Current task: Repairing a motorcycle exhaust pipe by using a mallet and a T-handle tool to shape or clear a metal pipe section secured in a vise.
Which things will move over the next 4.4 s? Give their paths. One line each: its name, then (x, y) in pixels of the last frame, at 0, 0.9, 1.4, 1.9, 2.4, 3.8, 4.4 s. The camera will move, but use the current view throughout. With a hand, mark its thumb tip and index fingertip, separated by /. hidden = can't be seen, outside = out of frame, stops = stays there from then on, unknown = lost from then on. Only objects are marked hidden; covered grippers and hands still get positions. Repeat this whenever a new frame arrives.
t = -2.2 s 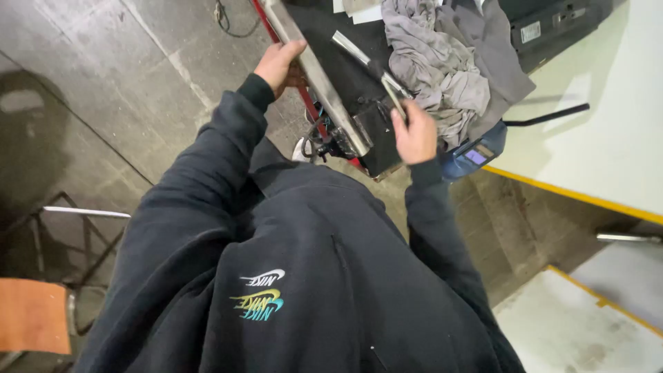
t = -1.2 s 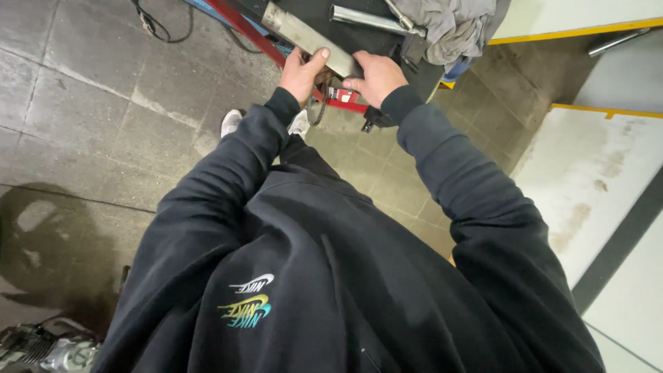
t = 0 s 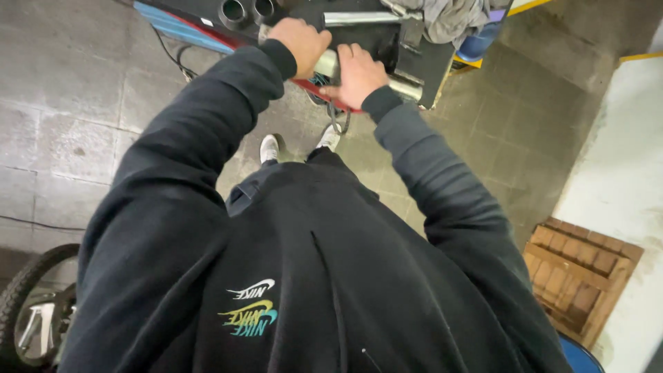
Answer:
curved sheet-metal sleeve: (323, 64) (323, 60) (323, 62) (328, 65) (337, 71) (334, 64) (328, 67)
black mallet with metal handle: (394, 8) (394, 8) (394, 8) (394, 8) hidden (368, 157) (340, 112)
left hand: (309, 65)/(316, 44) (314, 62)/(317, 44) (317, 53)/(317, 44) (319, 75)/(331, 45) (332, 74)/(331, 50) (325, 78)/(330, 56) (324, 82)/(327, 72)
right hand: (322, 92)/(340, 53) (321, 79)/(337, 57) (331, 75)/(339, 53) (348, 47)/(360, 27) unknown

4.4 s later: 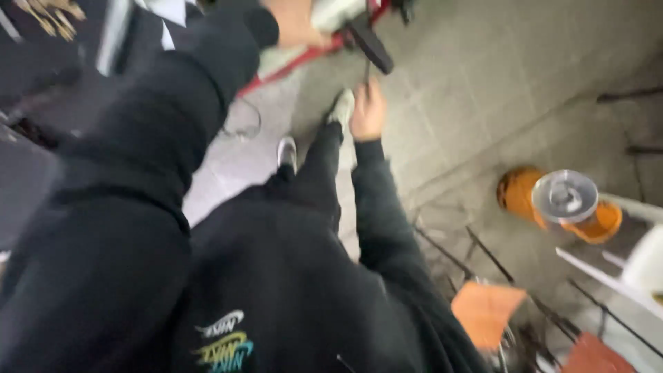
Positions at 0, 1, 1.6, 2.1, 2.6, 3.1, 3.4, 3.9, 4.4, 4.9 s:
curved sheet-metal sleeve: (319, 17) (323, 13) (321, 24) outside outside (316, 4) (316, 8) outside (311, 8) (312, 10)
black mallet with metal handle: (369, 48) (426, 81) (394, 66) (397, 39) outside outside (412, 56) (392, 69) (339, 45) (335, 46)
left hand: (329, 36)/(323, 21) (325, 34)/(310, 2) (323, 39)/(312, 21) (324, 26)/outside (344, 14)/(332, 4) (306, 43)/(289, 4) (304, 39)/(290, 5) (306, 35)/(295, 1) (307, 42)/(294, 14) (307, 38)/(294, 11)
right hand: (365, 80)/(366, 83) (354, 58)/(362, 44) (355, 61)/(362, 52) (363, 60)/(356, 63) (377, 43)/(369, 58) (391, 56)/(380, 71) (382, 82)/(371, 84) (370, 88)/(358, 90) (350, 98)/(349, 97) (349, 81)/(352, 80)

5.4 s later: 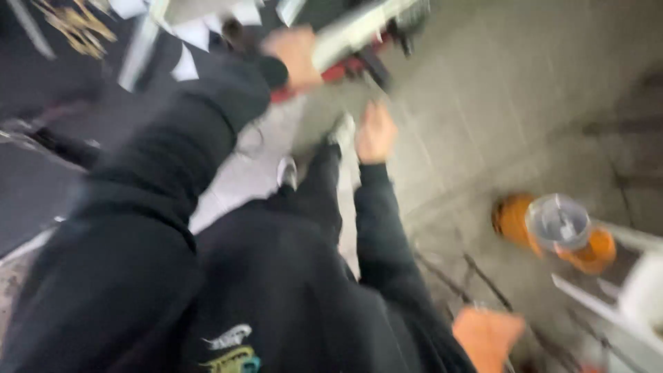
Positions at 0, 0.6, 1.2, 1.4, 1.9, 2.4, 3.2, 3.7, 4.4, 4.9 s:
curved sheet-metal sleeve: (326, 47) (317, 35) (320, 26) (320, 21) (323, 25) (316, 36) (312, 51) stops
black mallet with metal handle: (374, 70) (360, 56) (398, 35) (377, 58) (348, 58) (422, 85) (384, 134) (334, 71) (368, 144) (357, 148)
left hand: (320, 65)/(308, 40) (311, 69)/(301, 45) (300, 60)/(290, 46) (313, 62)/(304, 35) (316, 60)/(305, 35) (346, 23)/outside (361, 38)/(353, 36) (364, 40)/(354, 27) (372, 42)/(364, 15) (367, 31)/(358, 29)
right hand: (359, 91)/(361, 96) (358, 77)/(360, 76) (385, 87)/(383, 88) (368, 93)/(373, 79) (351, 96)/(354, 92) (396, 117)/(387, 128) (359, 137)/(356, 128) (340, 110)/(336, 124) (350, 140)/(339, 143) (342, 138)/(338, 133)

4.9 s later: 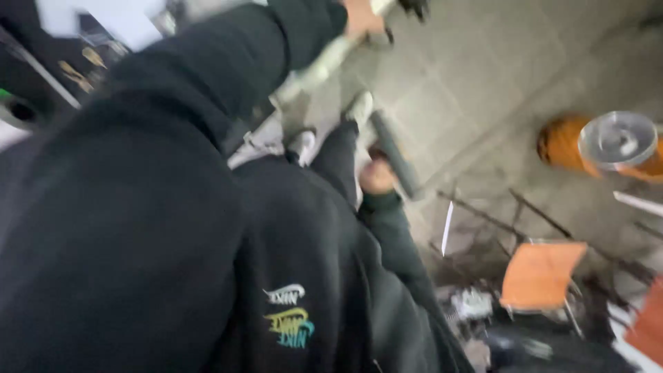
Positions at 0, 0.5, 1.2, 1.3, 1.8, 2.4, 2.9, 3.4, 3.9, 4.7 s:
black mallet with metal handle: (394, 153) (357, 144) (373, 146) (332, 114) (352, 89) (406, 117) (395, 104) (369, 53) (364, 75) (388, 107)
right hand: (377, 148)/(371, 142) (338, 130)/(344, 124) (354, 141)/(356, 131) (347, 139)/(353, 131) (360, 127)/(362, 125) (373, 124)/(366, 128) (369, 122)/(366, 117) (373, 111)/(376, 102) (365, 101)/(367, 102) (368, 135)/(359, 136)

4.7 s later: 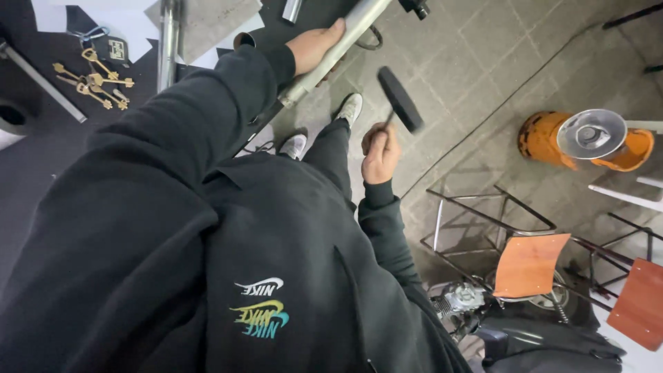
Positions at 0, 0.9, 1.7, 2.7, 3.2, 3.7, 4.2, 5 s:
curved sheet-metal sleeve: (334, 54) (331, 47) (339, 42) (334, 44) (349, 46) (349, 42) (337, 22) (335, 51)
black mallet with metal handle: (399, 100) (397, 124) (331, 97) (334, 100) (367, 103) (400, 113) (393, 95) (369, 66)
left hand: (340, 22)/(343, 56) (342, 29)/(331, 53) (339, 13)/(336, 44) (331, 17)/(333, 45) (334, 18)/(335, 42) (332, 25)/(329, 46) (326, 13)/(324, 30) (327, 26)/(324, 56)
right hand: (380, 129)/(369, 130) (370, 136)/(359, 138) (343, 138)/(347, 130) (344, 126)/(341, 129) (359, 125)/(354, 126) (365, 123)/(360, 127) (371, 107)/(363, 111) (375, 92)/(371, 97)

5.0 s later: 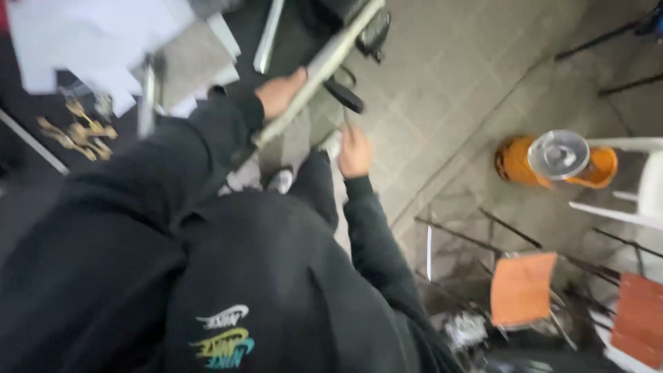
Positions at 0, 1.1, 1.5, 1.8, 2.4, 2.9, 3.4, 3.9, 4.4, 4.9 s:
curved sheet-metal sleeve: (311, 85) (287, 103) (260, 138) (222, 186) (196, 246) (106, 203) (140, 186) stops
black mallet with metal handle: (344, 97) (401, 107) (368, 22) outside outside stops
long steel pipe: (360, 23) (360, 23) (360, 23) (360, 23) (360, 23) (360, 23) (360, 23) (332, 51) (334, 54) (339, 56)
vise T-handle: (376, 58) (376, 58) (376, 58) (376, 58) (376, 58) (376, 58) (376, 58) (388, 55) (388, 47) (396, 36)
left hand: (302, 64)/(302, 89) (272, 142)/(258, 127) (261, 159)/(243, 145) (230, 201)/(209, 185) (211, 252)/(170, 244) (140, 216)/(112, 228) (227, 155)/(210, 148) (320, 100)/(293, 94) (326, 91)/(295, 95) (324, 91)/(293, 94)
right hand: (350, 121)/(347, 125) (379, 140)/(369, 150) (365, 75)/(366, 88) outside (205, 5)/outside (335, 21)/(332, 17) (420, 41)/(418, 32) (381, 67)/(378, 55) (391, 47)/(382, 46) (404, 48)/(387, 41)

